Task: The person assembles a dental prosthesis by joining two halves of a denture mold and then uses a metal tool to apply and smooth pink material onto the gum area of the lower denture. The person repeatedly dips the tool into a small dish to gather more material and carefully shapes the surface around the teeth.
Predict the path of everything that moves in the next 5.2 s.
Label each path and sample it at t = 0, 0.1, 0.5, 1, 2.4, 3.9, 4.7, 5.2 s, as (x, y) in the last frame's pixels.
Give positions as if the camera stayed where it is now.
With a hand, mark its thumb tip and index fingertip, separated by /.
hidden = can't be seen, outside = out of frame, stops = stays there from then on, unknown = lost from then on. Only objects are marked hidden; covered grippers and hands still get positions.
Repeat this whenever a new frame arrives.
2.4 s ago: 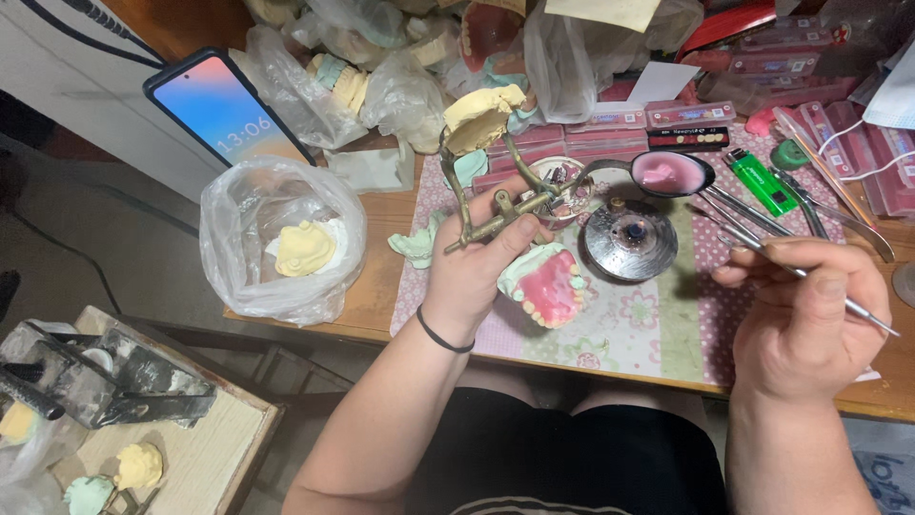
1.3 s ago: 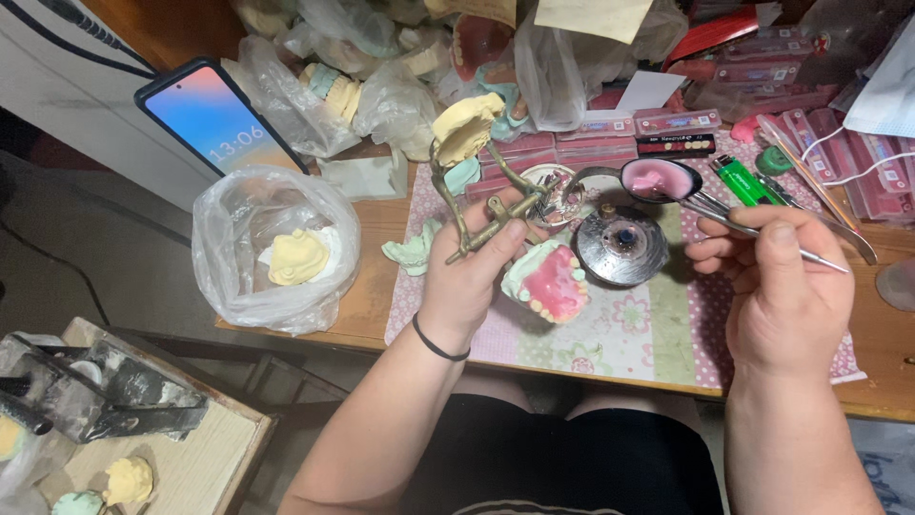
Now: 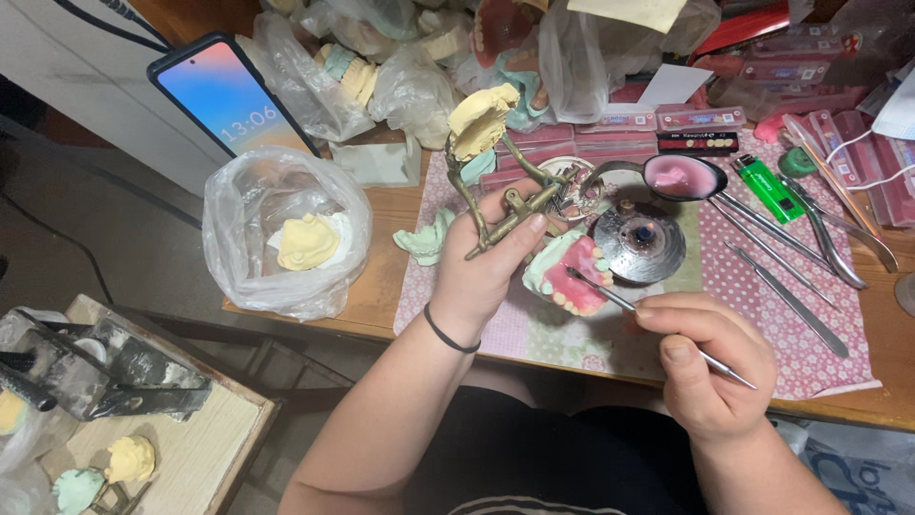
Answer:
metal wax spatula: (661, 326) (661, 330) (670, 343) (662, 334) (740, 275) (732, 306) (656, 342) (673, 346)
right hand: (674, 340)/(645, 319) (673, 343)/(646, 322) (682, 353)/(653, 334) (673, 345)/(646, 324) (733, 266)/(724, 260) (750, 312)/(722, 298) (657, 359)/(635, 334) (676, 360)/(652, 339)

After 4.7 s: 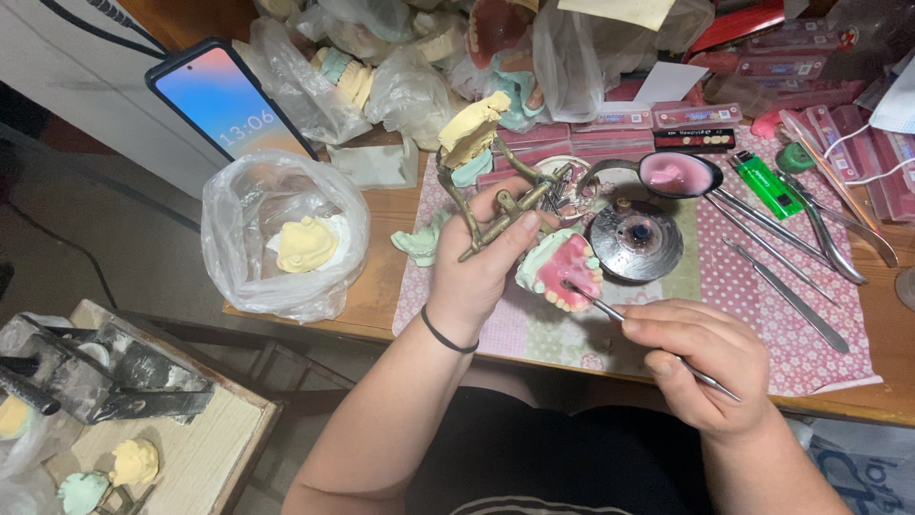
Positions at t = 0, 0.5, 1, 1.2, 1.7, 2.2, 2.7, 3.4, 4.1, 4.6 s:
brass articulator with dental casts and pink wax denture: (509, 212) (506, 210) (506, 210) (506, 210) (508, 211) (511, 209) (512, 210) (504, 210) (404, 244) (288, 299)
metal wax spatula: (652, 340) (668, 344) (673, 349) (670, 354) (688, 342) (759, 304) (769, 263) (749, 288) (741, 292) (741, 292)
left hand: (534, 218)/(531, 189) (533, 216)/(531, 188) (532, 215)/(530, 189) (532, 215)/(530, 189) (532, 215)/(533, 191) (536, 217)/(532, 189) (538, 218)/(535, 193) (530, 217)/(517, 174) (377, 259)/(409, 222) (277, 344)/(285, 273)
right hand: (654, 358)/(632, 333) (673, 359)/(649, 338) (679, 361)/(654, 342) (674, 365)/(650, 345) (694, 354)/(668, 337) (761, 312)/(748, 289) (762, 260)/(756, 248) (745, 298)/(732, 282) (589, 352)/(582, 342) (425, 388)/(447, 303)

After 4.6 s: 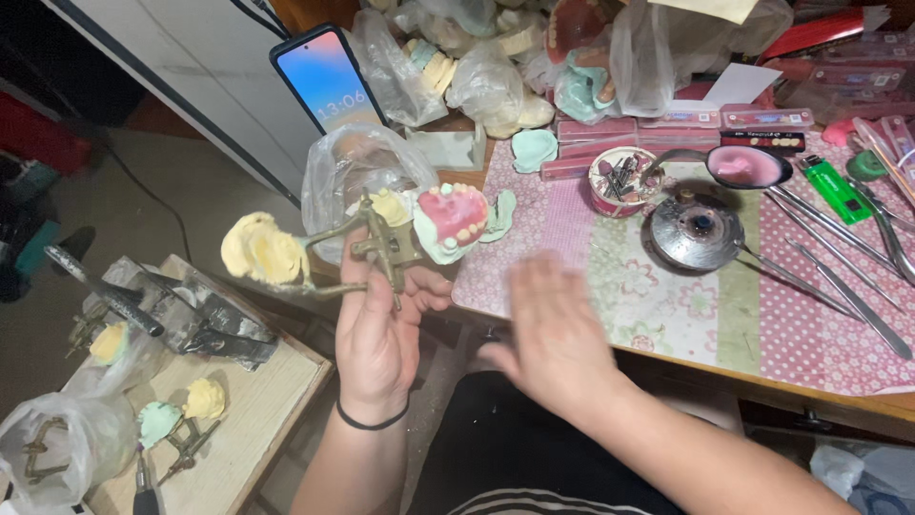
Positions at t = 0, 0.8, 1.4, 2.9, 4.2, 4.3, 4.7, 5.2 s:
brass articulator with dental casts and pink wax denture: (380, 243) (422, 257) (508, 257) (513, 241) (482, 228) stops
long double-ended metal carver: (835, 253) (835, 253) (835, 253) (843, 256) (674, 303) (669, 294) (652, 301) (644, 301)
left hand: (372, 277)/(377, 223) (422, 279)/(420, 239) (482, 262)/(487, 234) (481, 254)/(474, 244) (520, 290)/(515, 275) (547, 269)/(534, 231) (553, 251)/(552, 222) (559, 255)/(556, 225)
right hand: (482, 346)/(512, 267) (501, 286)/(494, 220) (559, 306)/(603, 206) (872, 292)/(878, 273) (609, 282)/(627, 277) (613, 270)/(633, 267) (598, 272)/(618, 275) (592, 270)/(611, 275)

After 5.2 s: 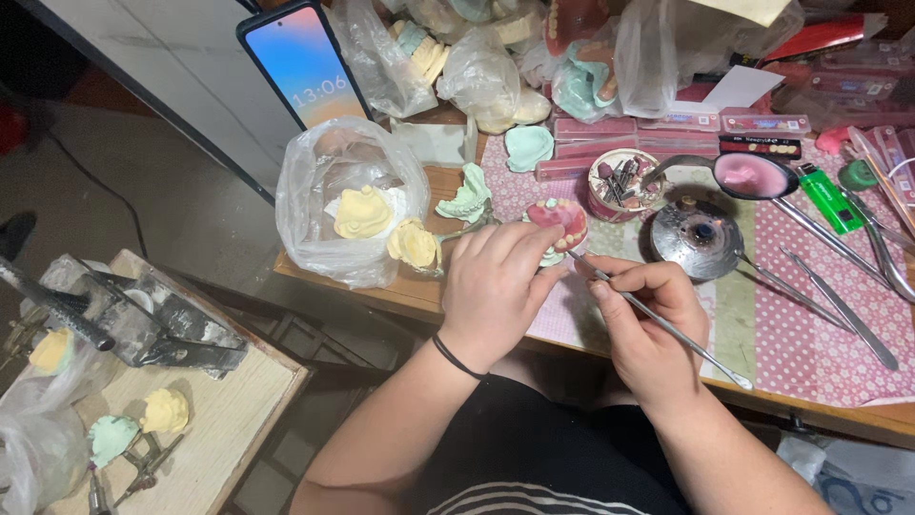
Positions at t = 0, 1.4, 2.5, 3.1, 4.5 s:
brass articulator with dental casts and pink wax denture: (488, 237) (483, 228) (496, 239) (514, 238) (534, 250)
metal wax spatula: (796, 293) (796, 293) (796, 293) (796, 293) (783, 280)
long double-ended metal carver: (661, 320) (617, 333) (789, 346) (845, 271) (854, 273)
left hand: (562, 265)/(562, 233) (557, 254)/(549, 226) (587, 266)/(567, 231) (580, 240)/(574, 234) (557, 237)/(557, 203)
right hand: (598, 282)/(618, 288) (566, 277)/(579, 297) (707, 297)/(733, 300) (859, 284)/(869, 266) (764, 263)/(765, 246)

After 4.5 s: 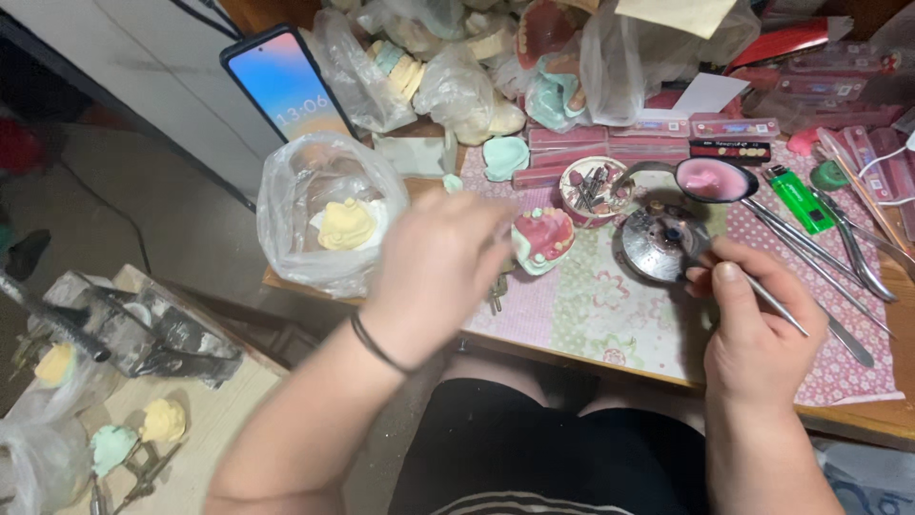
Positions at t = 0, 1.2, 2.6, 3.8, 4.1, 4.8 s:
brass articulator with dental casts and pink wax denture: (497, 255) (480, 248) stops
metal wax spatula: (743, 279) (621, 321) (595, 324) (581, 330) (606, 319) (602, 317)
left hand: (519, 243)/(519, 210) (549, 269)/(547, 239) stops
right hand: (723, 262)/(725, 246) (595, 297)/(589, 289) (575, 292)/(566, 291) (562, 300)/(554, 293) (581, 290)/(570, 285) (572, 288)/(562, 285)

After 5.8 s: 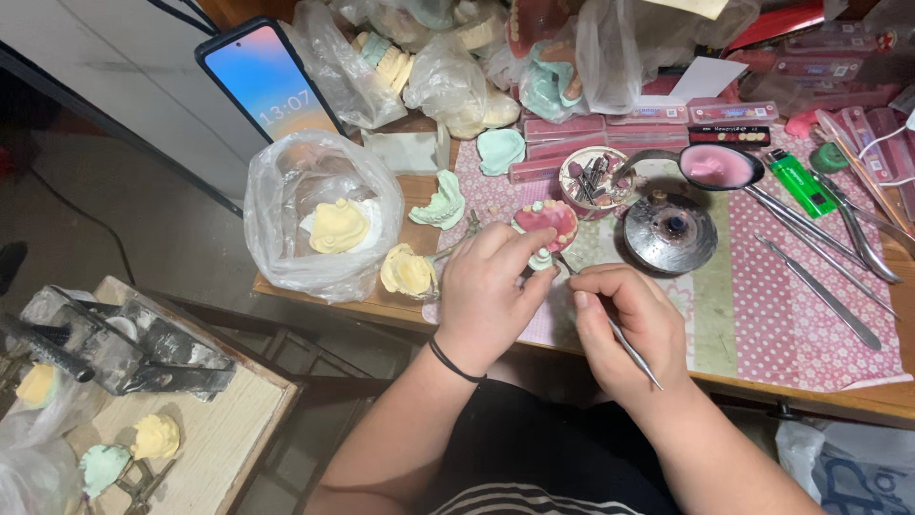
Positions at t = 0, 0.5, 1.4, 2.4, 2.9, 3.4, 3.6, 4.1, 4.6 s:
metal wax spatula: (609, 319) (598, 320) (588, 319) (586, 323) (602, 311) (589, 316) (597, 315) (708, 327) (857, 316)
left hand: (547, 267)/(551, 238) (547, 266)/(551, 238) (545, 269)/(550, 237) (547, 268)/(546, 238) (548, 267)/(547, 238) (539, 271)/(546, 237) (540, 272)/(544, 237) (540, 266)/(536, 243) (728, 146)/(737, 131)
right hand: (584, 291)/(573, 288) (575, 286)/(565, 282) (567, 289)/(556, 280) (568, 294)/(553, 291) (579, 278)/(565, 282) (569, 283)/(553, 292) (580, 285)/(567, 292) (693, 300)/(684, 293) (826, 382)/(801, 256)

